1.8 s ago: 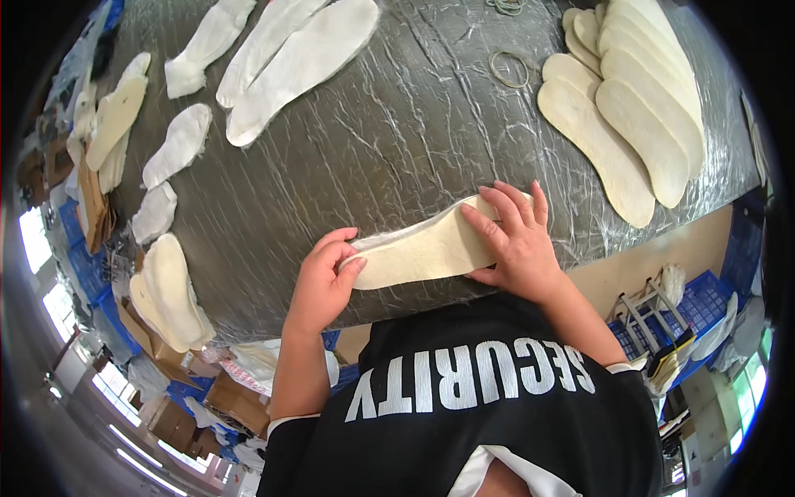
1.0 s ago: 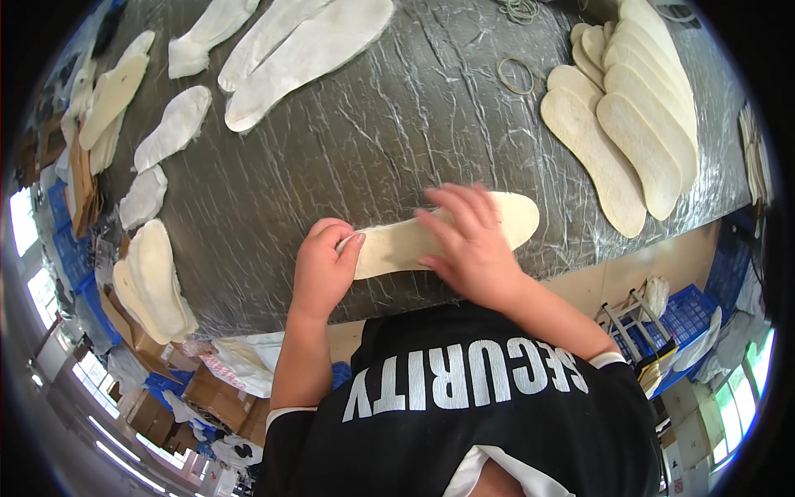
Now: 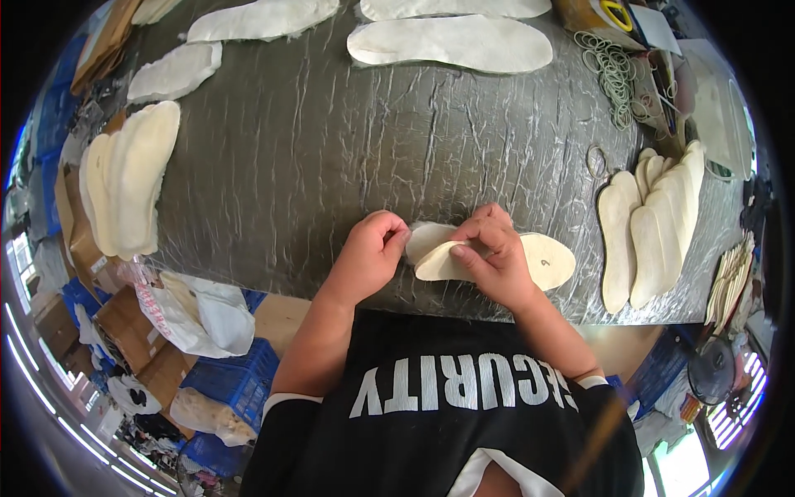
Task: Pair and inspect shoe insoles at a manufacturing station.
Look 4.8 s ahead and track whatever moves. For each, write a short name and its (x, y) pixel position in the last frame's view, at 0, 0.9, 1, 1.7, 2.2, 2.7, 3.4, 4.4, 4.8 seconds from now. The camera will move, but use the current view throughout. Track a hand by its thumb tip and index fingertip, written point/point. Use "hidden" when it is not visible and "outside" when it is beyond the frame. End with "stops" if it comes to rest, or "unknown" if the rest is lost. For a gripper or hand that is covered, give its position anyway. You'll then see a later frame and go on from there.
cream insole with white fleece lining: (492, 258) (494, 259) (496, 258) (503, 252) (505, 253) (507, 251) (507, 250) (510, 259) (513, 260)
left hand: (402, 233)/(402, 235) (423, 232)/(423, 236) (422, 228)/(422, 231) (422, 219)/(420, 225) (435, 232)/(431, 242) (429, 226)/(434, 228) (424, 230)/(429, 223) (433, 239)/(437, 246) (443, 240)/(437, 246)
right hand: (452, 253)/(455, 244) (458, 249)/(466, 239) (455, 248)/(468, 238) (477, 246)/(489, 242) (469, 226)/(478, 226) (473, 223)/(479, 224) (460, 240)/(472, 227) (452, 282)/(466, 266) (455, 263)/(471, 253)

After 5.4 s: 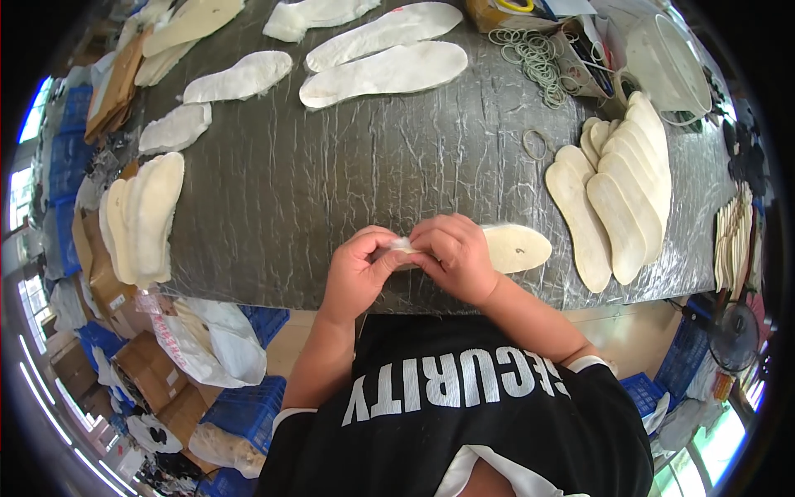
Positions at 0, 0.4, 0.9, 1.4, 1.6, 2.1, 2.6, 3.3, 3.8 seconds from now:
cream insole with white fleece lining: (470, 250) (454, 271) (498, 339) (451, 310) (429, 265) (416, 248) (421, 243) (415, 229) (427, 250)
left hand: (400, 251)/(396, 245) (385, 242)/(377, 216) (447, 320)/(442, 297) (416, 282)/(410, 272) (393, 253)/(381, 232) unknown
right hand: (408, 263)/(421, 246) (429, 228)/(422, 237) (420, 273)/(408, 283) (445, 284)/(447, 277) (415, 257)/(421, 233) (425, 268)/(425, 209) (450, 258)/(459, 202) (474, 226)/(465, 200) (457, 229)/(453, 216)

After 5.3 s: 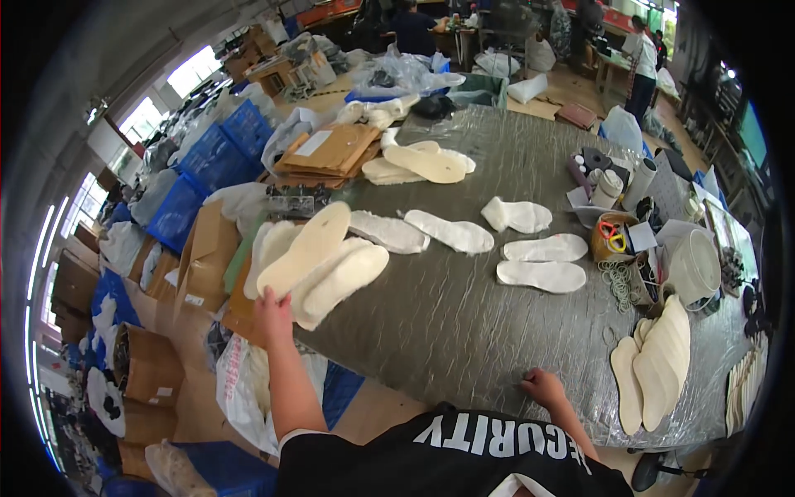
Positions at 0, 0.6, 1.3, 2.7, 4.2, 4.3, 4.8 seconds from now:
plain cream insole: (648, 389) (648, 389) (644, 388) (602, 408) (497, 356) stops
white fleece insole lining: (542, 275) (542, 275) (542, 275) (542, 275) (552, 310) (551, 312) (559, 333)
white fleece insole lining with red mark: (545, 248) (545, 248) (545, 248) (545, 248) (543, 278) (542, 279) (540, 288)
left hand: (269, 291)/(270, 288) (382, 284)/(374, 271) (529, 380)/(536, 371) (578, 408)/(584, 397) (510, 311)/(519, 315) (508, 298)/(514, 312) (510, 309)/(503, 294)
right hand: (522, 385)/(529, 381) (595, 387)/(600, 386) (632, 401)/(652, 389) (616, 424)/(624, 414) (540, 322)/(536, 322) (537, 325)/(537, 324) (543, 344)/(542, 340)

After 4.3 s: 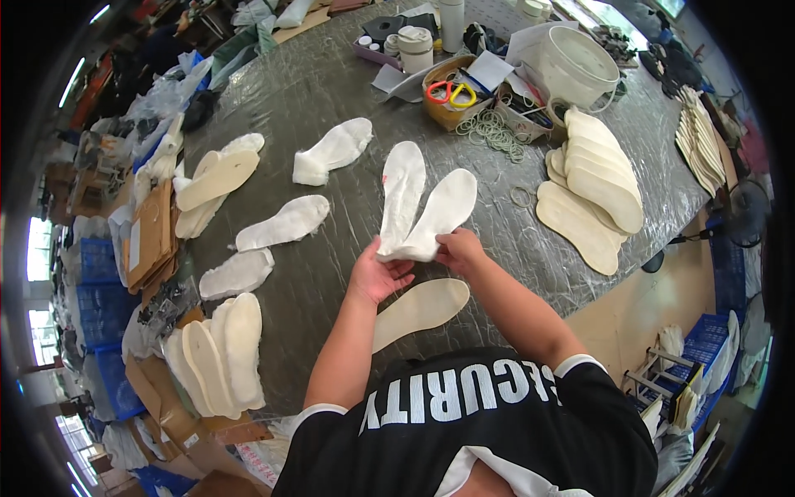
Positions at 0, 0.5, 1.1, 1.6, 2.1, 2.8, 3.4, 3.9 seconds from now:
plain cream insole: (416, 311) (416, 311) (416, 311) (416, 311) (420, 333) (443, 335) stops
white fleece insole lining: (437, 217) (461, 232) (481, 247) (453, 258) (431, 267) (421, 277) (433, 280) (492, 285)
left hand: (382, 241)/(400, 245) (393, 247)/(375, 237) (385, 243)/(384, 246) (399, 285)/(396, 275) (372, 303)/(368, 299) (368, 319)/(357, 317) (371, 317)/(363, 316) (420, 303)/(414, 299)
right hand: (433, 237)/(433, 234) (454, 251)/(450, 246) (477, 261)/(469, 257) (472, 274)/(465, 277) (473, 324)/(471, 315) (504, 296)/(502, 289) (486, 252)/(489, 249) (541, 280)/(541, 264)

